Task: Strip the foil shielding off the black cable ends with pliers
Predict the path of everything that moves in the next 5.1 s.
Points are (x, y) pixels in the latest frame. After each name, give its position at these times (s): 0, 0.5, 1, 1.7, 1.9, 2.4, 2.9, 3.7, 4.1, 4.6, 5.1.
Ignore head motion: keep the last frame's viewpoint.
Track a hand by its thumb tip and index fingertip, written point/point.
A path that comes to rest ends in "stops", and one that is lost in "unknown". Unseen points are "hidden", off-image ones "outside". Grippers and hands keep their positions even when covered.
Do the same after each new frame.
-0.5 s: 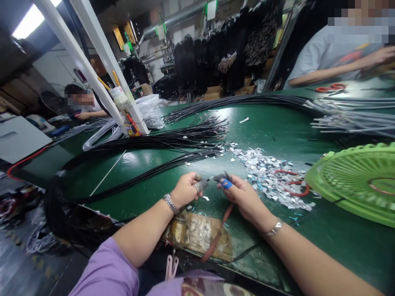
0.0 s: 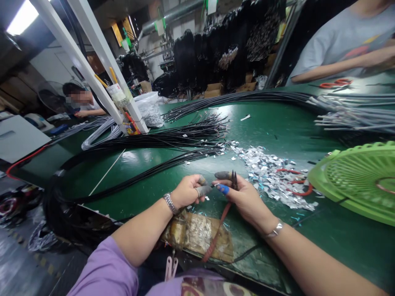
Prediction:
small black pliers with red strap: (235, 183) (231, 187) (228, 187) (235, 181) (233, 182) (231, 184) (228, 186) (230, 183) (230, 185) (233, 190) (224, 188)
single black cable: (210, 187) (212, 195) (212, 194) (210, 190) (210, 190) (210, 191) (213, 194) (212, 193) (211, 193) (209, 189) (208, 185)
left hand: (217, 189)/(206, 189) (219, 200)/(209, 198) (213, 200)/(209, 200) (208, 193)/(206, 193) (208, 194)/(206, 194) (207, 194)/(206, 193) (203, 202)/(205, 200) (207, 197)/(205, 197) (205, 197)/(205, 196) (206, 193)/(204, 193) (213, 185)/(204, 190)
right hand: (216, 184)/(218, 176) (216, 196)/(216, 187) (216, 198)/(218, 190) (218, 185)/(220, 178) (217, 186)/(218, 179) (216, 188)/(216, 182) (215, 192)/(213, 185) (216, 187)/(220, 183) (216, 190)/(216, 182) (224, 194)/(221, 191) (212, 190)/(208, 183)

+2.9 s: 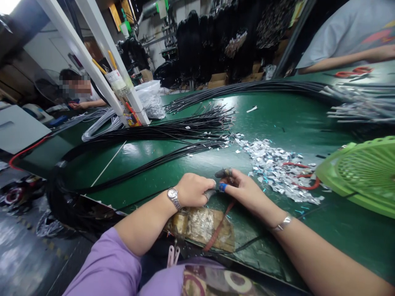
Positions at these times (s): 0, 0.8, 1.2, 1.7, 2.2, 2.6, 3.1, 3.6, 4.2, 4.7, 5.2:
small black pliers with red strap: (232, 178) (234, 176) (234, 177) (237, 182) (228, 180) (229, 179) (230, 178) (224, 176) (238, 174) stops
single black cable: (215, 187) (214, 185) (214, 186) (211, 181) (212, 178) (211, 178) (207, 171) (210, 172) (211, 171) (214, 176) (215, 177)
left hand: (205, 194)/(208, 192) (209, 189)/(208, 189) (207, 189)/(208, 188) (208, 185)/(207, 186) (217, 178)/(207, 182) (214, 181)/(209, 182) (209, 171)/(205, 177) (214, 170)/(206, 177) (215, 171)/(207, 178) (221, 177)/(209, 179) (221, 179)/(209, 180)
right hand: (218, 185)/(216, 178) (220, 180)/(223, 175) (219, 182)/(220, 174) (228, 187)/(224, 184) (215, 182)/(211, 175) (216, 179)/(220, 184) (218, 177)/(220, 178) (221, 179)/(216, 177) (222, 172)/(224, 167) (221, 176)/(224, 167) (219, 174)/(225, 165)

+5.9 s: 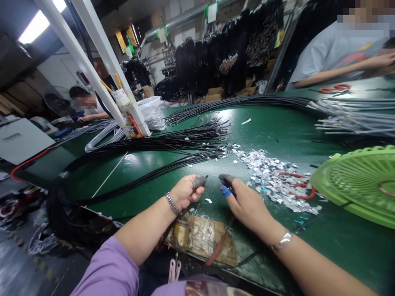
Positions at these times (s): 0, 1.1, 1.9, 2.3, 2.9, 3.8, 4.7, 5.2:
small black pliers with red strap: (229, 186) (230, 188) (230, 188) (221, 193) (221, 192) (220, 193) (219, 190) (221, 193)
single black cable: (205, 178) (207, 183) (208, 185) (208, 186) (208, 188) (208, 188) (206, 181) (207, 184)
left hand: (210, 179)/(204, 185) (213, 183)/(204, 185) (208, 188)/(204, 189) (203, 192)/(205, 190) (202, 194)/(205, 192) (201, 194)/(204, 192) (205, 185)/(203, 185) (200, 189)/(202, 187)
right hand: (222, 187)/(220, 182) (220, 187)/(220, 189) (222, 187)/(222, 187) (224, 196)/(218, 194) (224, 197)/(218, 194) (224, 198)/(217, 194) (214, 188)/(218, 197) (213, 188)/(220, 201)

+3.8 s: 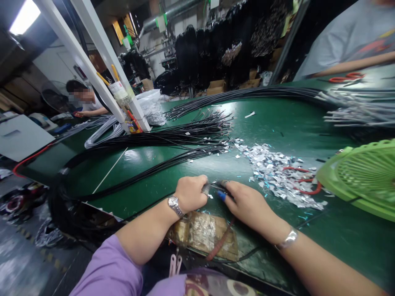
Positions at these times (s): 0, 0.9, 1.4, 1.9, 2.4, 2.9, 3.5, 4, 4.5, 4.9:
small black pliers with red strap: (222, 188) (221, 185) (222, 189) (220, 188) (223, 183) (232, 182) (233, 180) (224, 183) (220, 187) (220, 187)
single black cable: (209, 183) (207, 177) (208, 179) (209, 181) (208, 178) (214, 186) (214, 187) (204, 174) (208, 178) (208, 178)
left hand: (202, 190)/(205, 187) (206, 180)/(204, 181) (201, 185)/(203, 182) (201, 187)/(203, 185) (211, 178)/(205, 183) (220, 186)/(211, 189) (222, 183)/(210, 189) (208, 175)/(204, 178) (204, 181)/(204, 180) (204, 180)/(205, 180)
right hand: (225, 193)/(218, 189) (215, 184)/(220, 193) (215, 184)/(221, 197) (216, 185)/(220, 194) (217, 185)/(219, 190) (219, 184)/(219, 176) (219, 184)/(221, 177) (218, 184)/(217, 189) (216, 183)/(218, 194) (215, 183)/(218, 194)

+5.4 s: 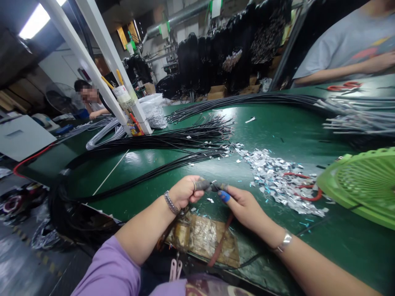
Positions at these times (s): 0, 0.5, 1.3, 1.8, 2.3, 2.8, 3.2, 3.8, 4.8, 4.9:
small black pliers with red strap: (220, 190) (229, 195) (228, 189) (238, 185) (223, 189) (223, 190) (229, 186) (236, 185) (234, 187) (227, 187)
single black cable: (209, 184) (214, 191) (213, 190) (210, 183) (208, 181) (207, 184) (209, 181) (215, 189) (211, 183) (209, 181)
left hand: (214, 182)/(204, 187) (216, 191)/(208, 195) (209, 193)/(211, 193) (211, 184)/(207, 189) (209, 185)/(207, 185) (206, 188)/(208, 188) (210, 186)/(209, 186) (223, 190)/(210, 192) (214, 185)/(209, 189) (212, 181)/(207, 186)
right hand: (217, 192)/(214, 198) (230, 197)/(219, 193) (219, 191)/(223, 196) (227, 183)/(232, 194) (225, 194)/(221, 194) (227, 196)/(219, 193) (222, 186)/(225, 191) (220, 187)/(222, 187) (224, 187)/(223, 187) (223, 189)/(221, 189)

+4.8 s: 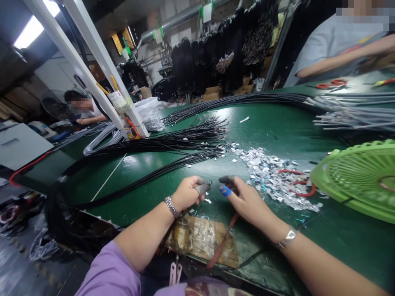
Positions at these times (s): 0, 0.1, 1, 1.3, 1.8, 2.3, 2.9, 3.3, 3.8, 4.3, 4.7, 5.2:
small black pliers with red strap: (231, 187) (224, 187) (218, 192) (217, 193) (219, 191) (217, 190) (223, 188) (222, 191) (226, 187) (225, 191) (223, 195) (225, 189)
single black cable: (208, 184) (206, 182) (205, 186) (205, 185) (205, 182) (205, 183) (209, 187) (211, 191) (213, 192) (210, 194) (210, 193) (207, 185)
left hand: (211, 186)/(207, 189) (209, 182)/(204, 187) (206, 190)/(207, 191) (207, 191)/(206, 191) (207, 183)/(203, 186) (207, 188)/(205, 189) (208, 190)/(209, 191) (214, 192)/(210, 194) (218, 196)/(211, 195) (216, 195)/(206, 195) (216, 194)/(206, 199) (212, 187)/(203, 188)
right hand: (221, 187)/(221, 187) (220, 189)/(218, 189) (215, 195)/(215, 199) (215, 196)/(212, 197) (216, 193)/(215, 195) (216, 194)/(212, 194) (216, 183)/(218, 192) (208, 195)/(216, 196) (214, 187)/(219, 193) (213, 190)/(218, 197) (226, 198)/(222, 198) (221, 185)/(214, 194)

